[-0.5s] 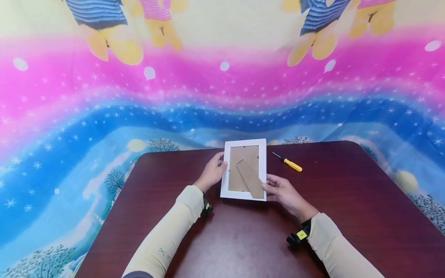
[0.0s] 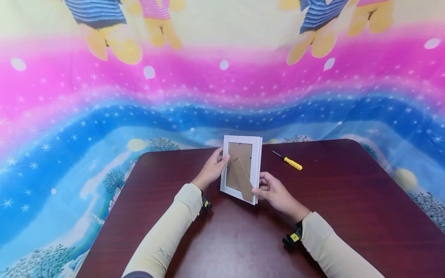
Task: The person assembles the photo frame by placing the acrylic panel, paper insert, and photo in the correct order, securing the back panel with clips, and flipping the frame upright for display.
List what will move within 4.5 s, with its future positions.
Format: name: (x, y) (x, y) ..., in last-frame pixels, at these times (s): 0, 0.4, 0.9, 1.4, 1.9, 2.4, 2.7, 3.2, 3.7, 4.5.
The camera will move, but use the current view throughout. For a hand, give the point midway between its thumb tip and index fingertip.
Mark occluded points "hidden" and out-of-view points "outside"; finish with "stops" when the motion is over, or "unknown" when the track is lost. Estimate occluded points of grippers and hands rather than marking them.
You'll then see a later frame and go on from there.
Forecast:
white photo frame: (241, 169) (239, 166) (242, 162) (240, 160) (238, 160) (239, 158) (238, 160) (237, 165) (232, 167) (230, 173)
left hand: (229, 151) (224, 150) (235, 153) (247, 160) (247, 161) (245, 159) (241, 158) (237, 157) (228, 157) (219, 161)
right hand: (255, 185) (249, 185) (248, 184) (244, 185) (242, 185) (241, 184) (238, 184) (235, 186) (233, 186) (241, 182)

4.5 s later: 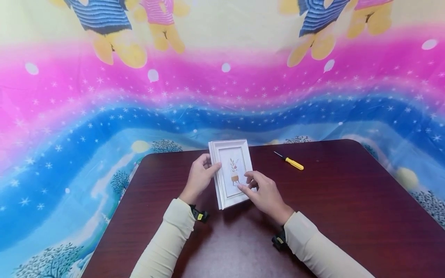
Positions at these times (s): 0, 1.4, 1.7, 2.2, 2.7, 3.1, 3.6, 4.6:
left hand: (222, 161) (214, 166) (215, 166) (218, 167) (219, 171) (219, 172) (218, 171) (215, 163)
right hand: (244, 181) (256, 167) (253, 173) (256, 178) (259, 173) (258, 173) (256, 174) (256, 170)

